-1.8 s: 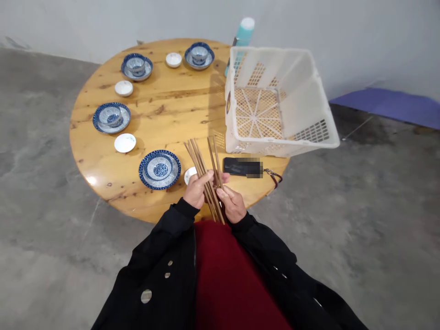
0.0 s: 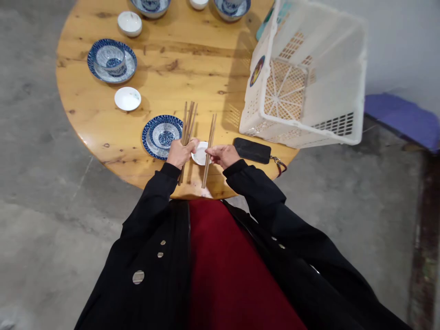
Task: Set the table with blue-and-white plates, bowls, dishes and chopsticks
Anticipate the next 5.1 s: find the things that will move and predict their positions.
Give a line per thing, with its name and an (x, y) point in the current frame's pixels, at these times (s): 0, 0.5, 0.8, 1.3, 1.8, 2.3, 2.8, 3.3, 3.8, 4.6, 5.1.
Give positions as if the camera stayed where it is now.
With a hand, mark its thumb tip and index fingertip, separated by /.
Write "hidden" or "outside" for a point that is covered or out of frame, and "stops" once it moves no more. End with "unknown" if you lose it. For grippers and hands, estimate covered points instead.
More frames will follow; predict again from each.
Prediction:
bundle of wooden chopsticks: (186, 140) (166, 161) (168, 162) (167, 163) (167, 163) (161, 162) (178, 169) (155, 194) (183, 199) (176, 203) (78, 214)
left hand: (200, 142)/(195, 149) (180, 162)/(179, 164) (182, 161)/(182, 164) (180, 163)/(181, 165) (181, 163)/(182, 164) (175, 158)/(177, 161) (186, 151)/(191, 162) (159, 176)/(165, 183) (185, 176)/(190, 183) (184, 197)/(192, 196) (69, 209)/(99, 200)
right hand: (202, 152)/(208, 155) (198, 153)/(201, 153) (199, 155)/(200, 154) (198, 155)/(200, 155) (201, 155)/(201, 156) (210, 154)/(211, 161) (193, 184)/(191, 190) (206, 172)/(206, 178) (197, 204)/(196, 207) (185, 221)/(185, 218) (86, 234)/(103, 230)

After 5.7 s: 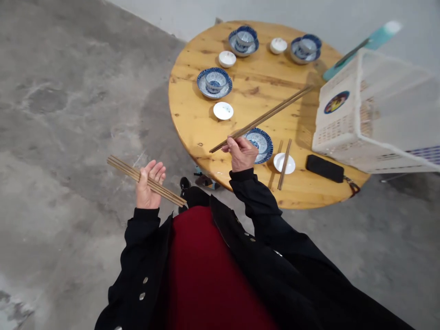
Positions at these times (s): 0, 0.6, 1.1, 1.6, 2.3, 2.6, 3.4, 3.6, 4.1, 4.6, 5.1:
bundle of wooden chopsticks: (146, 182) (160, 115) (180, 97) (178, 92) (194, 98) (197, 102) (194, 86) (194, 82) (177, 49) (144, 17) hidden
pair of wooden chopsticks: (258, 121) (207, 138) (219, 106) (206, 88) (218, 103) (220, 105) (214, 111) stops
left hand: (142, 164)/(154, 162) (164, 101)/(174, 111) (191, 93)/(194, 107) (178, 93)/(176, 106) (202, 101)/(196, 107) (203, 107)/(198, 111) unknown
right hand: (229, 137)/(225, 140) (204, 133)/(202, 137) (202, 103)/(200, 113) (182, 80)/(183, 93) (206, 94)/(206, 102) (208, 99)/(206, 106) (216, 105)/(208, 115) (212, 92)/(206, 102) (177, 58)/(175, 70) (138, 21)/(141, 38) (186, 22)/(186, 30)

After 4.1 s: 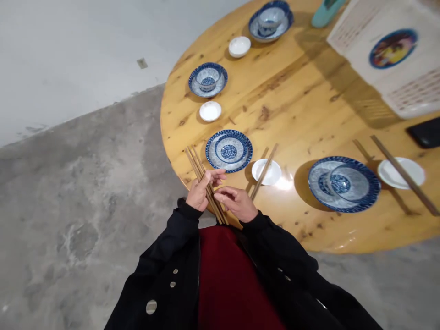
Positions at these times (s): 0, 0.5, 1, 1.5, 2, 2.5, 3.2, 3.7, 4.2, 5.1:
bundle of wooden chopsticks: (207, 186) (142, 178) hidden hidden hidden hidden hidden hidden hidden hidden
pair of wooden chopsticks: hidden hidden (197, 129) (189, 139) (204, 115) (210, 110) (211, 111) (213, 116) (211, 117) (208, 114)
pair of wooden chopsticks: hidden hidden (116, 162) (135, 118) (146, 95) (156, 78) (164, 64) (164, 66) stops
left hand: (211, 170)/(223, 174) (136, 167)/(159, 167) (112, 148)/(132, 149) (139, 106)/(154, 118) (153, 82)/(163, 96) (165, 70)/(172, 85) (173, 57)/(177, 73) stops
right hand: (215, 195)/(216, 199) (143, 189)/(151, 193) (173, 136)/(175, 139) (176, 129)/(176, 130) (188, 110)/(187, 116) (197, 106)/(196, 104) (197, 105)/(196, 101) (205, 106)/(202, 110) (206, 106)/(201, 109) (204, 98)/(205, 106)

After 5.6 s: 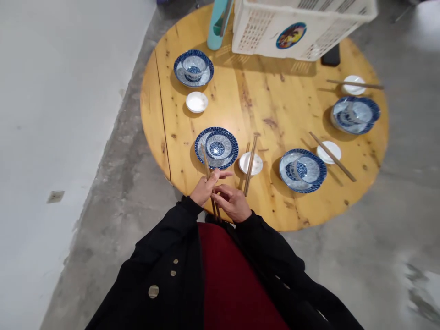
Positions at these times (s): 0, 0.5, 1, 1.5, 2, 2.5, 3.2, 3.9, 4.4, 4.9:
pair of wooden chopsticks: (211, 186) (219, 178) (220, 177) (219, 169) (153, 162) (151, 144) (185, 108) (193, 100) stops
left hand: (218, 168)/(232, 176) (193, 181)/(210, 177) (176, 207)/(195, 203) (189, 205)/(196, 201) (134, 187)/(144, 192) (131, 158)/(137, 169) (167, 121)/(166, 128) (174, 106)/(172, 110) (176, 104)/(171, 110) (164, 92)/(163, 103)
right hand: (211, 195)/(210, 196) (209, 192)/(207, 194) (218, 184)/(216, 188) (213, 180)/(213, 186) (137, 170)/(146, 174) (137, 145)/(144, 151) (183, 106)/(183, 111) (193, 98)/(200, 103) (193, 98)/(200, 103) (182, 112)/(184, 116)

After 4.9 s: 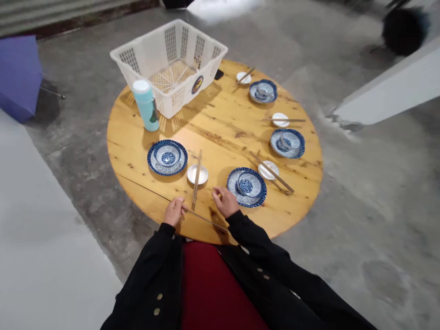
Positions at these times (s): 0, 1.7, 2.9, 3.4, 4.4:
bundle of wooden chopsticks: hidden hidden hidden (336, 156) (365, 125)
pair of wooden chopsticks: (197, 177) (197, 177) (213, 162) hidden hidden
left hand: (184, 196)/(185, 202) (197, 235)/(194, 230) (230, 182)/(225, 181) (363, 161)/(351, 164) (390, 112)/(382, 122)
right hand: (213, 193)/(212, 192) (326, 287)/(315, 284) (283, 181)/(284, 184) (346, 169)/(329, 172) (377, 132)/(363, 141)

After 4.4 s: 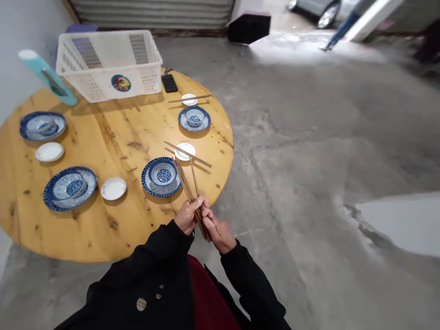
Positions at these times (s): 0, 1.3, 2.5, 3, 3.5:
bundle of wooden chopsticks: (192, 200) (254, 127) (227, 85) (230, 84) (216, 84)
left hand: (204, 196)/(206, 207) (272, 114)/(263, 127) (227, 77)/(232, 88) (224, 79)/(231, 86) (213, 75)/(215, 85)
right hand: (205, 217)/(201, 221) (266, 139)/(261, 146) (237, 89)/(230, 94) (209, 96)/(205, 99) unknown

